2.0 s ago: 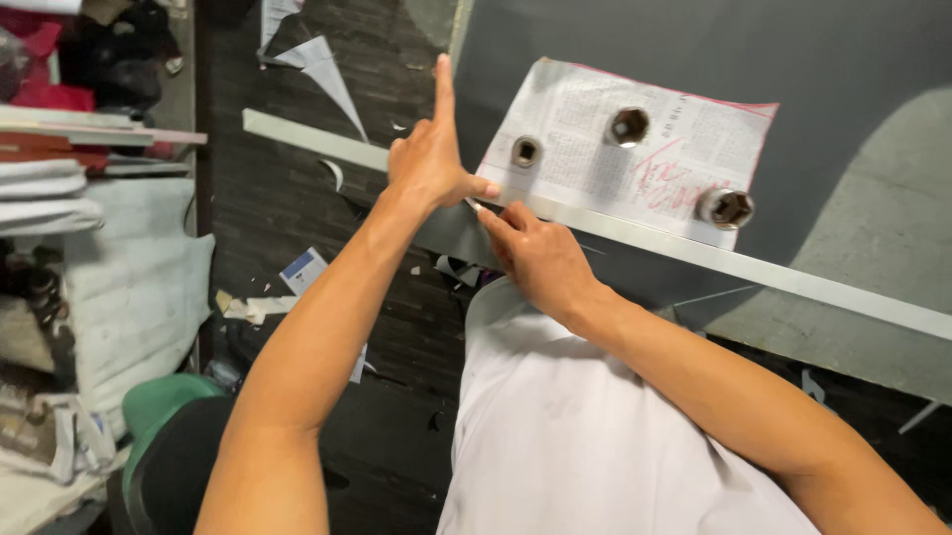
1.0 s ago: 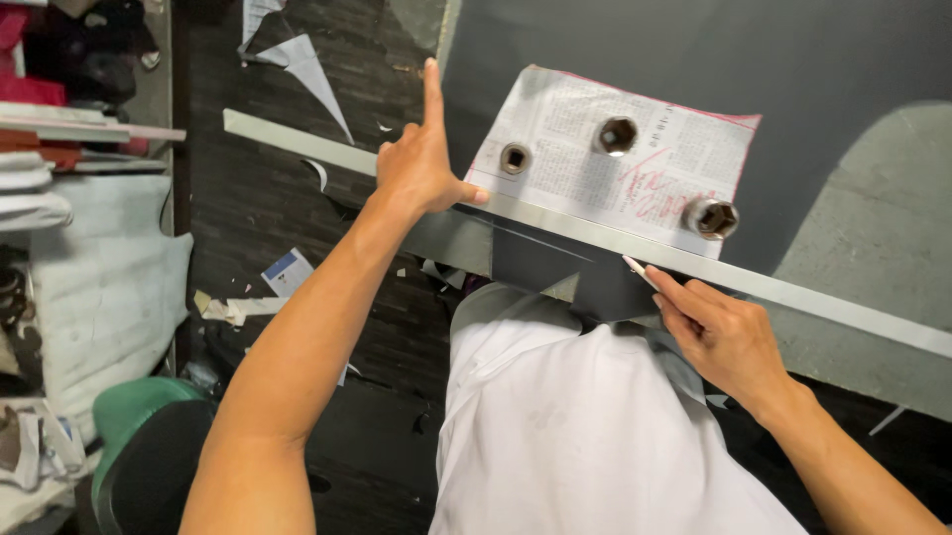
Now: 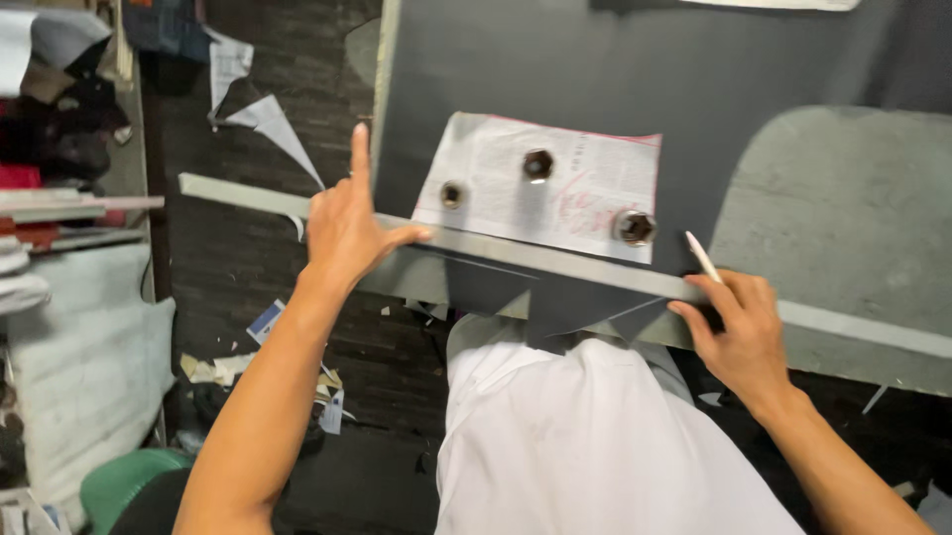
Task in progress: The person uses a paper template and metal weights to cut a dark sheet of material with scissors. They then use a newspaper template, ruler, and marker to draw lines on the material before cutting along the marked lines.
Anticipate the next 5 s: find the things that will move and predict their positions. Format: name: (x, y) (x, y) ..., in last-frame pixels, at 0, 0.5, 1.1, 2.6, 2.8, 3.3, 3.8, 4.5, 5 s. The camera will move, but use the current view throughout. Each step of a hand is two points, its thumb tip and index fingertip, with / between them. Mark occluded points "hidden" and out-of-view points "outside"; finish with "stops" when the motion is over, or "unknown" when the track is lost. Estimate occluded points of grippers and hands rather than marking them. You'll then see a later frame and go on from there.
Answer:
long metal ruler: (580, 267) (677, 186) (678, 245) (685, 250) (684, 249) (683, 249) (681, 246) (675, 244) (668, 230)
white marking pen: (704, 259) (798, 291) (739, 350) (720, 346) (719, 345) (720, 343) (718, 338) (724, 317) (668, 239)
left hand: (428, 241)/(355, 129) (513, 134)/(521, 117) (642, 150)/(683, 73) (636, 153)/(700, 59) (634, 154)/(699, 60) (631, 156)/(696, 60) (629, 154)/(692, 59) (627, 155)/(688, 61) (621, 151)/(675, 56)
right hand: (676, 305)/(691, 276) (743, 319)/(773, 303) (674, 358)/(718, 347) (667, 362)/(694, 343) (668, 362)/(696, 343) (669, 360)/(698, 341) (667, 359)/(695, 338) (697, 343)/(716, 318) (665, 274)/(676, 242)

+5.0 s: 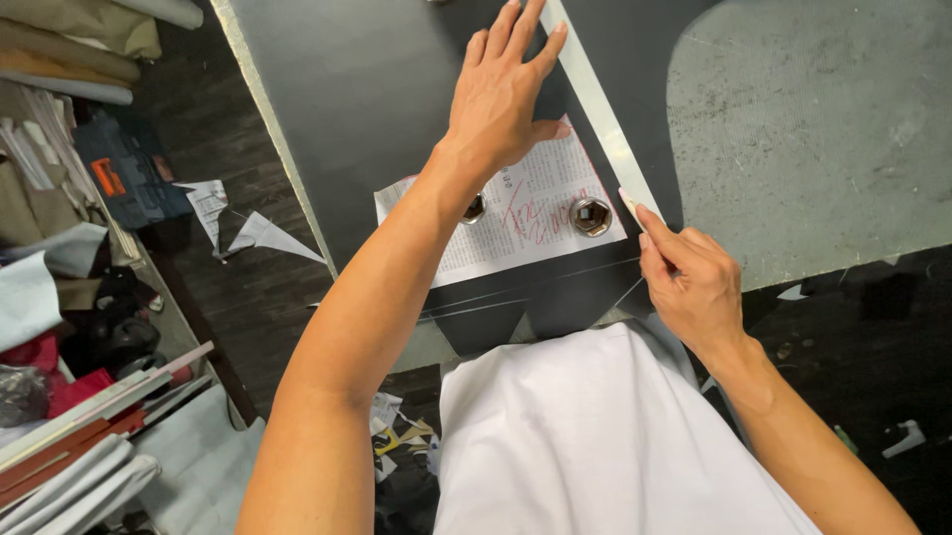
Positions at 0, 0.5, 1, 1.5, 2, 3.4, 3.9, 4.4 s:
long metal ruler: (637, 190) (637, 215) (629, 197) (610, 210) (499, 243) (357, 309) (363, 304) (363, 302)
white marking pen: (632, 207) (560, 77) (733, 312) (708, 328) (539, 441) (386, 453) stops
left hand: (557, 136)/(561, 29) (555, 140)/(555, 32) (552, 136)/(554, 26) (533, 130)/(539, 38) (227, 177)/(238, 159) (363, 265)/(401, 263) (370, 263)/(408, 261) (372, 261)/(408, 259)
right hand: (645, 241)/(639, 207) (573, 97)/(563, 69) (732, 353)/(721, 322) (683, 337)/(686, 326) (529, 441)/(528, 432) (359, 457)/(362, 458) stops

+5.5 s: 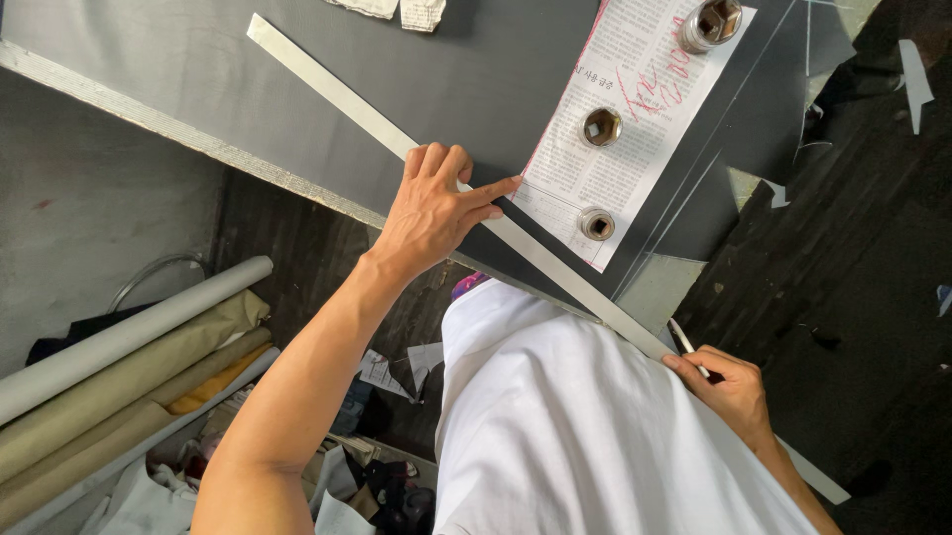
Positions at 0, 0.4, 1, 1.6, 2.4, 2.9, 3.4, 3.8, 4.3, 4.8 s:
long metal ruler: (535, 253) (536, 252) (537, 252) (538, 256) (492, 264) (496, 279) (534, 282) (532, 264) (543, 39) outside
white marking pen: (687, 346) (688, 344) (687, 343) (707, 290) (528, 238) (562, 266) (700, 343) (721, 342) (787, 47) outside
left hand: (499, 214)/(520, 182) (499, 214)/(518, 183) (499, 215)/(519, 184) (500, 221)/(519, 190) (502, 242)/(521, 198) (506, 241)/(521, 197) (504, 237)/(525, 193) (434, 224)/(388, 181) (424, 316)/(382, 305) (469, 204)/(432, 189)
right hand: (668, 366)/(669, 366) (669, 364)/(671, 363) (670, 365)/(671, 365) (708, 328)/(708, 294) (554, 252)/(527, 230) (582, 274)/(565, 263) (714, 370)/(698, 356) (749, 368)/(729, 354) (764, 106)/(761, 60) outside

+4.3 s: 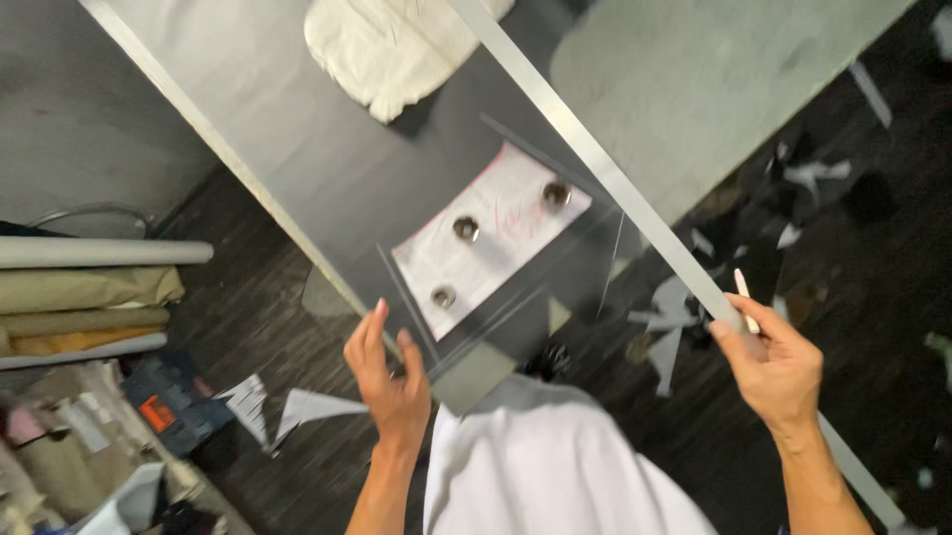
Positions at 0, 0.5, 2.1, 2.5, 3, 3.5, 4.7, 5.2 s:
long metal ruler: (632, 204) (579, 28) outside stops
white marking pen: (745, 300) (684, 3) hidden hidden hidden hidden hidden hidden
scissors with red and black handles: hidden hidden outside (780, 56) (761, 65) (751, 69) (711, 99) (680, 127)
left hand: (407, 333)/(383, 303) (501, 269)/(487, 242) (674, 176)/(654, 192) stops
right hand: (718, 326)/(727, 298) (673, 54)/(672, 15) outside (887, 32)/(828, 42) (846, 63)/(801, 56) (842, 63)/(795, 58) (788, 91)/(754, 83) (754, 119)/(728, 106)

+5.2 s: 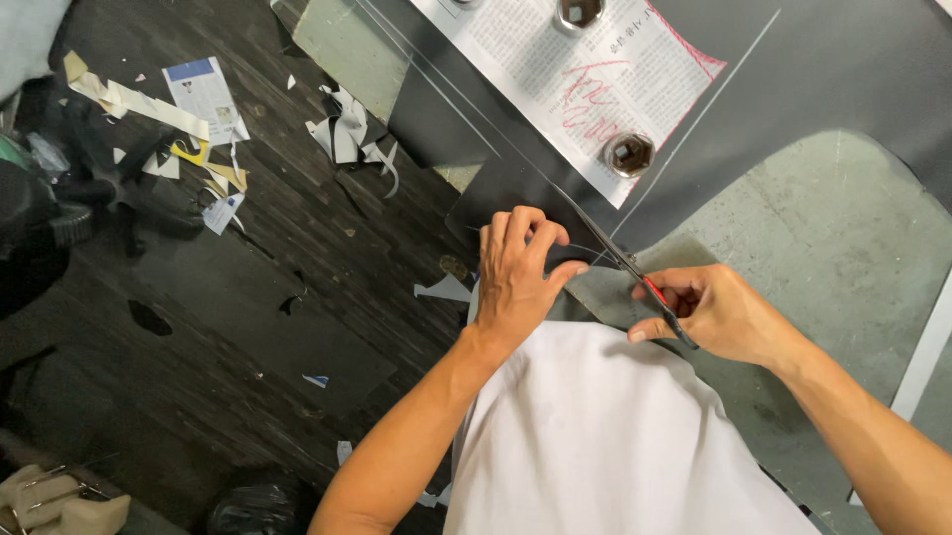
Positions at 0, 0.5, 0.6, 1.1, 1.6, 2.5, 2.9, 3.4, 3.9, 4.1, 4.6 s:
scissors with red and black handles: (628, 266) (609, 248) (607, 245) (585, 213) (553, 177) (490, 121) (484, 107) (462, 81) (433, 63) (425, 56) (532, 132)
jagged strip of dark material: (501, 184) (497, 183) (494, 180) (495, 175) (493, 173) (491, 175) (487, 173) (496, 180) (502, 177) (500, 177) (356, 122)
left hand: (583, 268)/(562, 244) (582, 264)/(560, 239) (582, 262)/(559, 238) (579, 258)/(560, 239) (578, 256)/(562, 228) (587, 260)/(561, 242) (589, 256)/(561, 240) (589, 261)/(563, 240) (590, 265)/(564, 241) (589, 263)/(564, 244) (431, 198)/(404, 173)
right hand: (631, 336)/(642, 308) (609, 311)/(624, 288) (607, 309)/(624, 287) (582, 278)/(598, 256) (545, 241)/(563, 222) (489, 185)/(517, 175) (479, 171)/(507, 158) (460, 150)/(492, 138) (427, 128)/(469, 120) (423, 123)/(458, 111) (531, 212)/(545, 179)

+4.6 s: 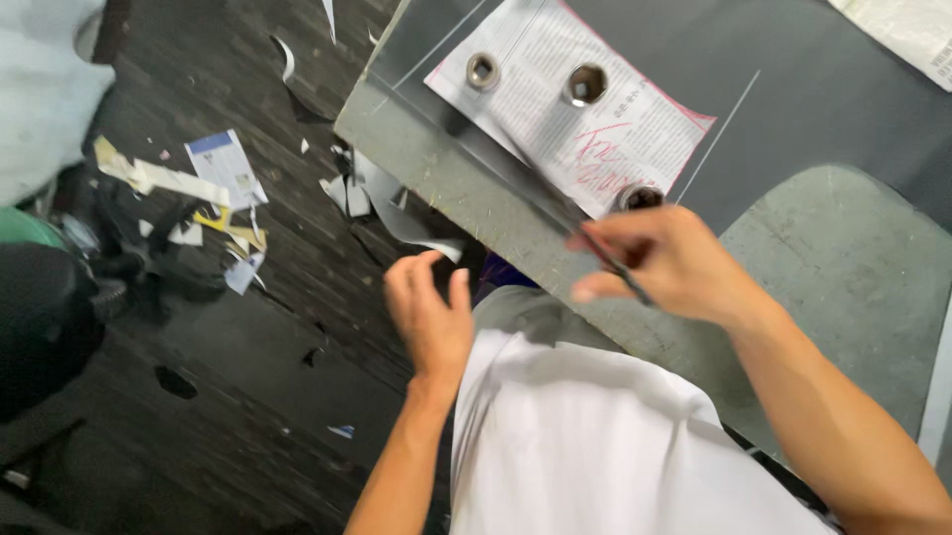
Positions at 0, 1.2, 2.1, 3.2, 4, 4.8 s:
scissors with red and black handles: (573, 217) (588, 358) (596, 344) (645, 285) (690, 244) (702, 242)
left hand: (478, 276)/(451, 256) (641, 240)/(721, 169) (633, 247)/(727, 154) (634, 249)/(735, 146) (637, 250)/(733, 146) (664, 245)/(746, 145)
right hand: (580, 295)/(587, 257) (544, 392)/(558, 371) (553, 365)/(565, 356) (601, 312)/(611, 303) (645, 270)/(648, 261) (659, 274)/(662, 263)

